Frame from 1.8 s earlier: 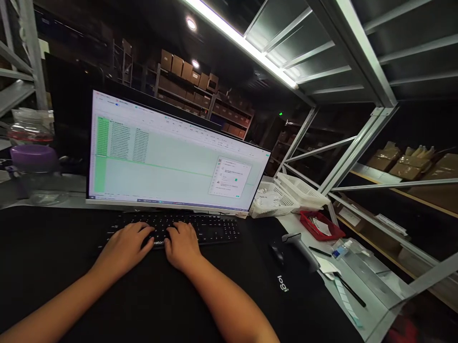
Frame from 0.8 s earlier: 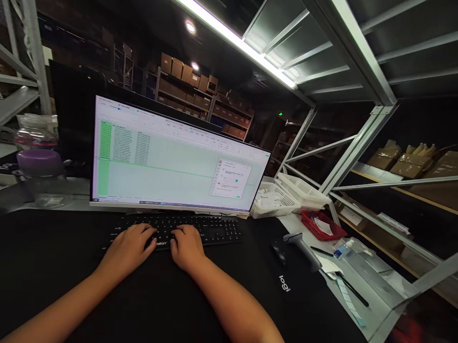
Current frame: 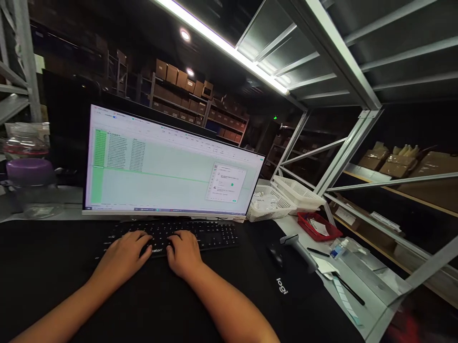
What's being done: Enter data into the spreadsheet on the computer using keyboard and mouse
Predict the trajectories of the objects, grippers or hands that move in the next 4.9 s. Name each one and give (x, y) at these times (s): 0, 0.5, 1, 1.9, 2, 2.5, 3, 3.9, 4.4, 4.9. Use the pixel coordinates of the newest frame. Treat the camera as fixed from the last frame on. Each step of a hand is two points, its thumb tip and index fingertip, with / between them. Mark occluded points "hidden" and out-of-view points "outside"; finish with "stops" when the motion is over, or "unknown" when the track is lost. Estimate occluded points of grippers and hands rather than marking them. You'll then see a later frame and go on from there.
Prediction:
right hand: (166, 248)/(167, 238) (167, 248)/(168, 238) (168, 246)/(170, 236) (272, 256)/(272, 243) (273, 256)/(272, 243) (272, 257)/(270, 244) (272, 257)/(269, 245) (273, 256)/(271, 243) (233, 246)/(231, 237) (230, 237)/(230, 229)

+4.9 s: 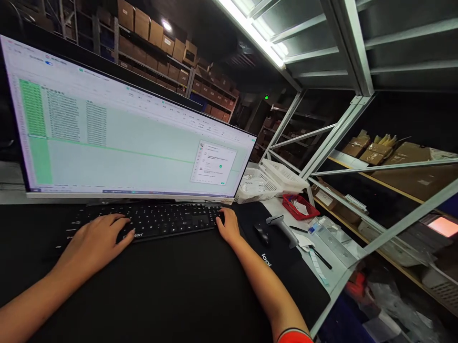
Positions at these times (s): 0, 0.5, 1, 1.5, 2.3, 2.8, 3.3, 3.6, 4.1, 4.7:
left hand: (131, 228)/(127, 221) (130, 229)/(125, 219) (131, 229)/(126, 220) (130, 229)/(126, 220) (130, 229)/(126, 220) (131, 228)/(127, 220) (130, 229)/(128, 221) (130, 228)/(128, 221) (130, 229)/(128, 222) (104, 228)/(113, 220)
right hand: (217, 219)/(217, 211) (228, 215)/(222, 211) (228, 222)/(219, 221) (227, 223)/(220, 225) (211, 222)/(209, 216) (219, 219)/(217, 213) (258, 233)/(259, 224) (259, 237)/(258, 225) (259, 237)/(256, 226) (255, 233)/(255, 222)

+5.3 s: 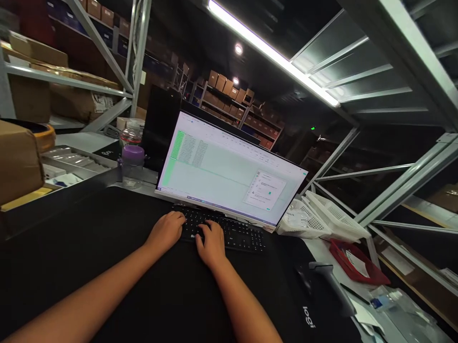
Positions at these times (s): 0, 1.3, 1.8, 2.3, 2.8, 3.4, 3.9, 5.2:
left hand: (179, 223)/(185, 224) (191, 227)/(192, 220) (171, 219)/(179, 206) (169, 218)/(178, 210) (180, 224)/(191, 222) (186, 227)/(191, 226) (193, 232)/(195, 221) (183, 226)/(191, 225)
right hand: (198, 236)/(198, 225) (202, 234)/(202, 226) (203, 237)/(201, 228) (204, 236)/(201, 228) (207, 236)/(203, 230) (227, 231)/(220, 223) (203, 234)/(205, 221) (210, 234)/(207, 228)

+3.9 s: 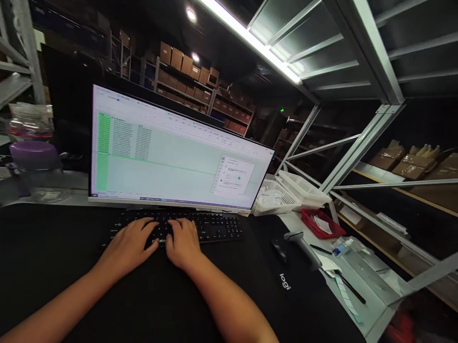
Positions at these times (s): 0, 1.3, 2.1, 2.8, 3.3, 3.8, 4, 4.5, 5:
left hand: (154, 237)/(157, 224) (138, 234)/(151, 230) (138, 235)/(152, 230) (126, 231)/(136, 230) (128, 227)/(131, 226) (125, 227)/(129, 219) (134, 227)/(138, 220) (157, 236)/(157, 226) (156, 236)/(156, 225)
right hand: (166, 236)/(168, 221) (176, 234)/(172, 228) (170, 235)/(167, 227) (174, 236)/(169, 231) (168, 237)/(166, 232) (171, 237)/(168, 231) (191, 225)/(194, 218) (198, 222)/(196, 220) (196, 222)/(197, 218)

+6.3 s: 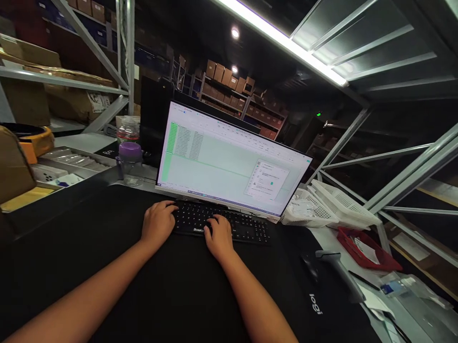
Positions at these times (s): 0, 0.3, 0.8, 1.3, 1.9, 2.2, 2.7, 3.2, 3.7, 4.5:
left hand: (169, 214)/(177, 209) (178, 216)/(182, 211) (198, 228)/(199, 220) (196, 225)/(194, 215) (196, 225)/(195, 215) (189, 221)/(192, 215) (179, 217)/(185, 218) (178, 218)/(186, 223) (182, 219)/(191, 216) (179, 218)/(182, 220)
right hand: (206, 228)/(205, 221) (221, 226)/(214, 216) (220, 223)/(217, 213) (207, 226)/(206, 215) (203, 226)/(209, 214) (204, 228)/(204, 218) (230, 225)/(220, 221) (218, 228)/(210, 220) (209, 229)/(205, 224) (208, 228)/(208, 220)

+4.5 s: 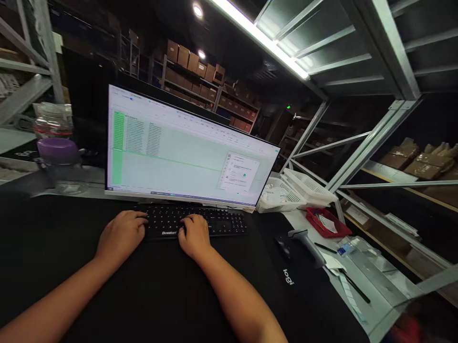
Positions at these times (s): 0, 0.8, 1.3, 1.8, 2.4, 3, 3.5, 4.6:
left hand: (143, 224)/(148, 225) (129, 223)/(143, 213) (130, 222)/(146, 214) (144, 225)/(157, 224) (163, 226)/(157, 222) (163, 225)/(158, 221) (161, 225)/(158, 221) (150, 226)/(160, 229)
right hand: (181, 229)/(180, 222) (179, 231)/(177, 224) (184, 228)/(182, 219) (188, 226)/(184, 218) (181, 225)/(187, 216) (177, 228)/(183, 217) (180, 230)/(176, 223) (176, 233)/(172, 226)

